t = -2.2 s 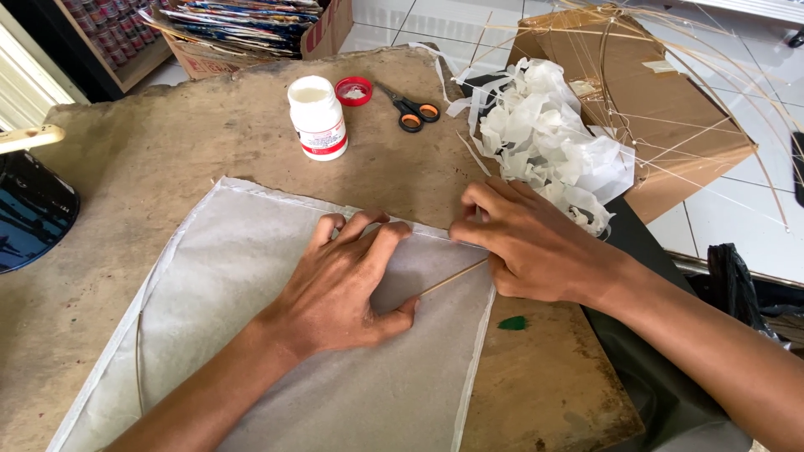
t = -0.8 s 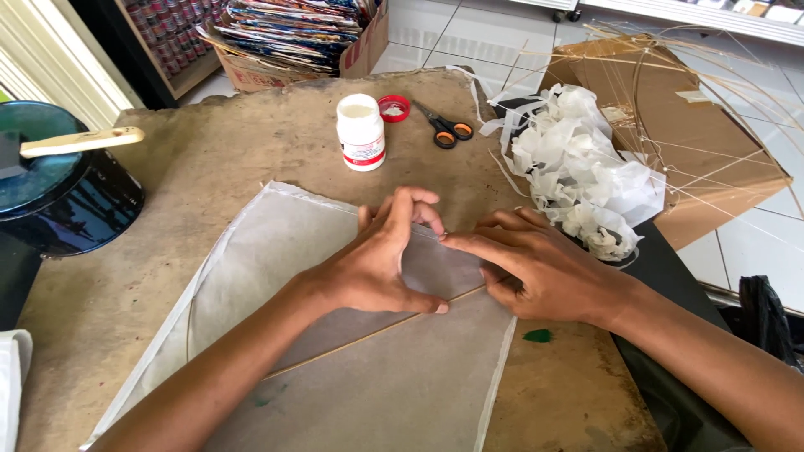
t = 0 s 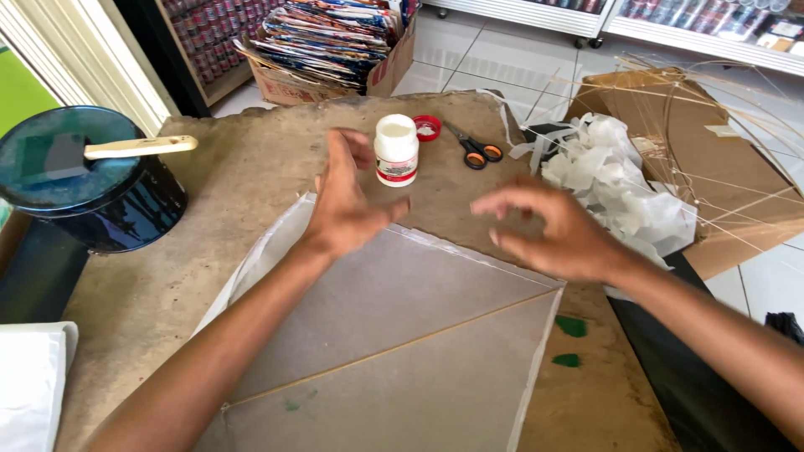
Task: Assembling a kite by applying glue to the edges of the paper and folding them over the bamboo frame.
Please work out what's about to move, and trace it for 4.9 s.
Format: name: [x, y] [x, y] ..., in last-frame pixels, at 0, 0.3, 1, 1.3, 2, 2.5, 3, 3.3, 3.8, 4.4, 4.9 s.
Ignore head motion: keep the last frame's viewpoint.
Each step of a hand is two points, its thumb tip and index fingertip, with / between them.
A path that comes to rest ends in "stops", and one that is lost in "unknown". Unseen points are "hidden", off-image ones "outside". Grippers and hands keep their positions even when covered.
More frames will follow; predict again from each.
white paper kite with bamboo frame: [377, 345] [377, 345] [377, 345] [377, 345] [377, 345] [384, 323] [379, 319] stops
left hand: [401, 209]/[366, 145] [403, 174]/[358, 109] [400, 173]/[357, 117] [404, 174]/[362, 118] [496, 293]/[481, 262] [522, 323]/[521, 288] [512, 312]/[511, 280] [511, 314]/[510, 275] [510, 314]/[504, 275] stops
right hand: [500, 240]/[478, 208] [391, 162]/[390, 121] [386, 166]/[391, 139] [404, 164]/[400, 124] [559, 254]/[531, 248] [589, 268]/[534, 263] [581, 279]/[520, 265] [580, 280]/[518, 267] [577, 284]/[517, 266] [587, 292]/[535, 294] [581, 289]/[528, 284]

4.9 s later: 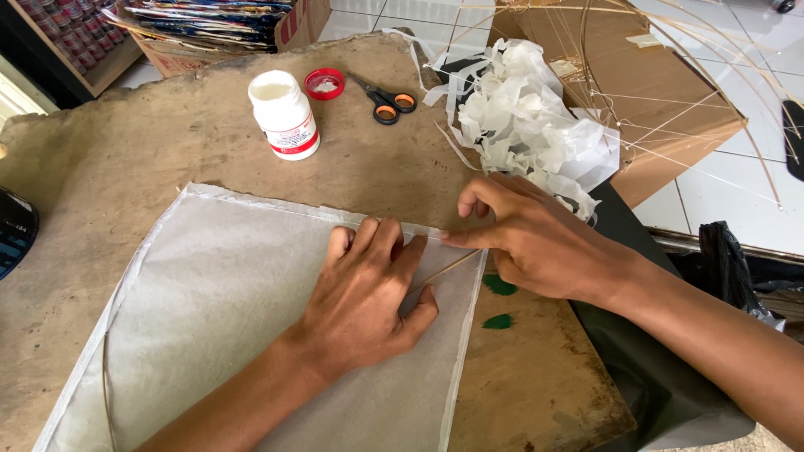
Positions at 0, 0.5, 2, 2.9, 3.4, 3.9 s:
left hand: [428, 288]/[420, 241] [428, 290]/[421, 243] [422, 292]/[419, 242] [423, 298]/[421, 243] [427, 296]/[419, 230] [425, 300]/[405, 211]
right hand: [507, 242]/[452, 248] [502, 251]/[452, 247] [509, 252]/[456, 243] [506, 247]/[458, 249] [498, 241]/[438, 237] [483, 226]/[448, 236]

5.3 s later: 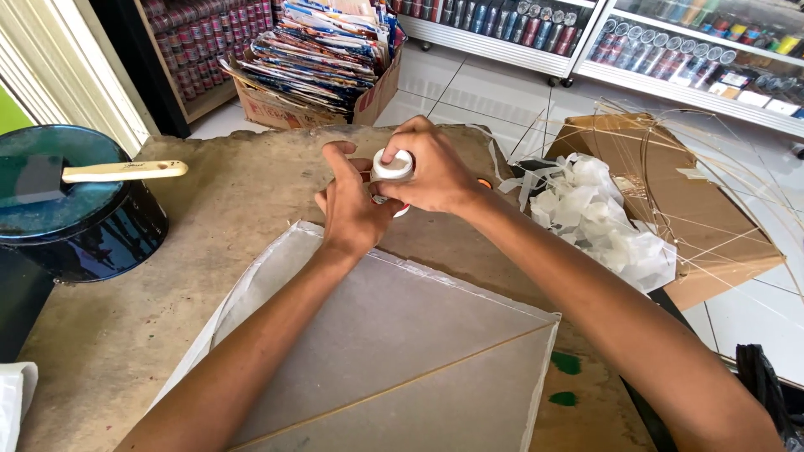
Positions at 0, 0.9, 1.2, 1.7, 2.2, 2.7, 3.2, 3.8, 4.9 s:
left hand: [396, 205]/[359, 151] [399, 206]/[360, 156] [406, 224]/[385, 176] [527, 354]/[514, 337] [519, 346]/[523, 336] [510, 347]/[532, 332] [510, 350]/[531, 331] [504, 352]/[518, 343] [507, 356]/[526, 337]
right hand: [383, 190]/[388, 162] [430, 196]/[414, 163] [487, 210]/[466, 198] [558, 290]/[560, 317] [549, 302]/[550, 325] [548, 308]/[560, 331] [542, 322]/[550, 338] [589, 330]/[543, 308] [607, 327]/[556, 321]

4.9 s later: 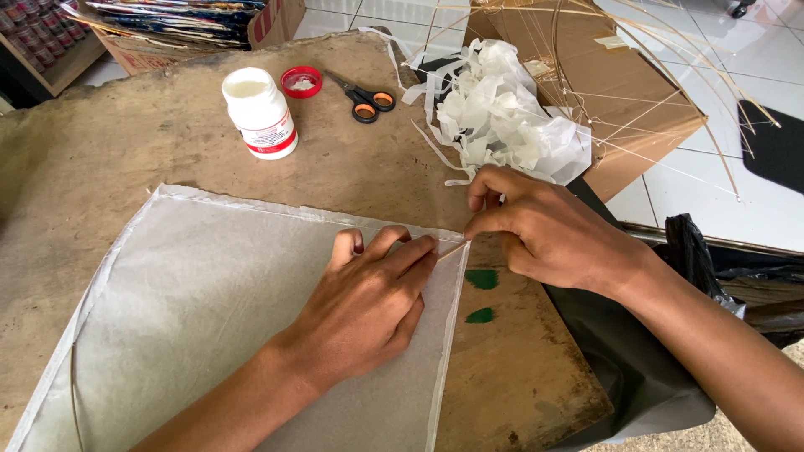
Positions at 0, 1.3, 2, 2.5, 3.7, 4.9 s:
left hand: [409, 290]/[428, 265] [403, 290]/[423, 271] [404, 288]/[428, 265] [420, 269]/[419, 277] [431, 255]/[428, 236] [432, 256]/[433, 234]
right hand: [516, 235]/[464, 240] [478, 235]/[452, 242] [507, 229]/[463, 232] [468, 248]/[447, 224] [473, 266]/[447, 202] [478, 253]/[447, 195]

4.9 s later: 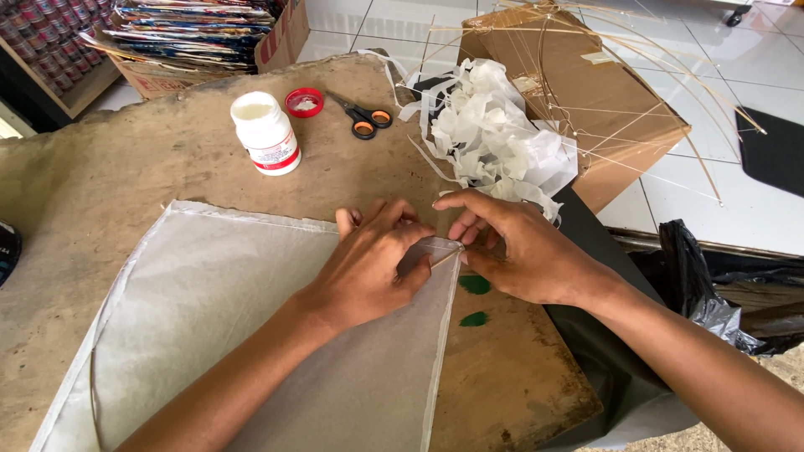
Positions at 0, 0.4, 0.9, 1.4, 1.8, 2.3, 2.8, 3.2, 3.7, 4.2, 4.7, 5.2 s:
left hand: [426, 261]/[428, 241] [426, 259]/[428, 242] [427, 258]/[430, 242] [425, 258]/[429, 241] [427, 254]/[431, 243] [437, 253]/[437, 242] stops

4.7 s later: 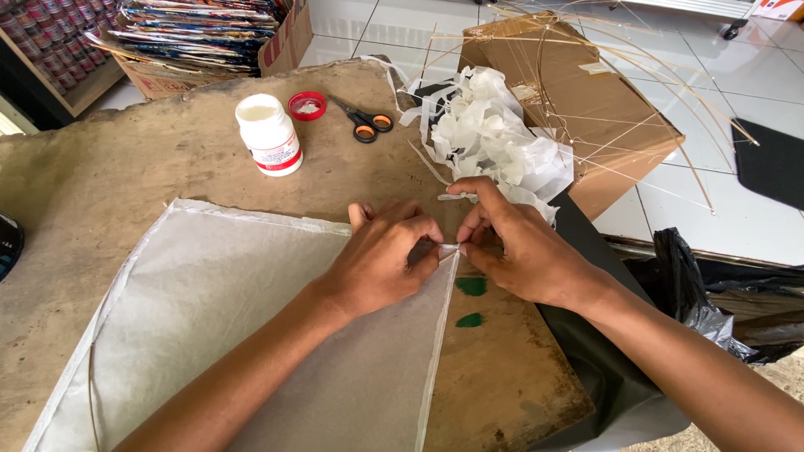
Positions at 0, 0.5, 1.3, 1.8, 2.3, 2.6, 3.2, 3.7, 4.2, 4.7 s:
left hand: [438, 251]/[435, 249] [437, 251]/[433, 250] [435, 258]/[434, 248] [437, 264]/[432, 248] [430, 263]/[428, 245] [427, 268]/[418, 241] [425, 272]/[417, 248] [420, 266]/[416, 249] [410, 259]/[410, 253] [411, 260]/[411, 252]
right hand: [471, 251]/[447, 194] [470, 255]/[447, 194] [472, 258]/[443, 199] [471, 257]/[440, 199] [468, 257]/[439, 200] [468, 260]/[438, 203] [471, 263]/[436, 208] stops

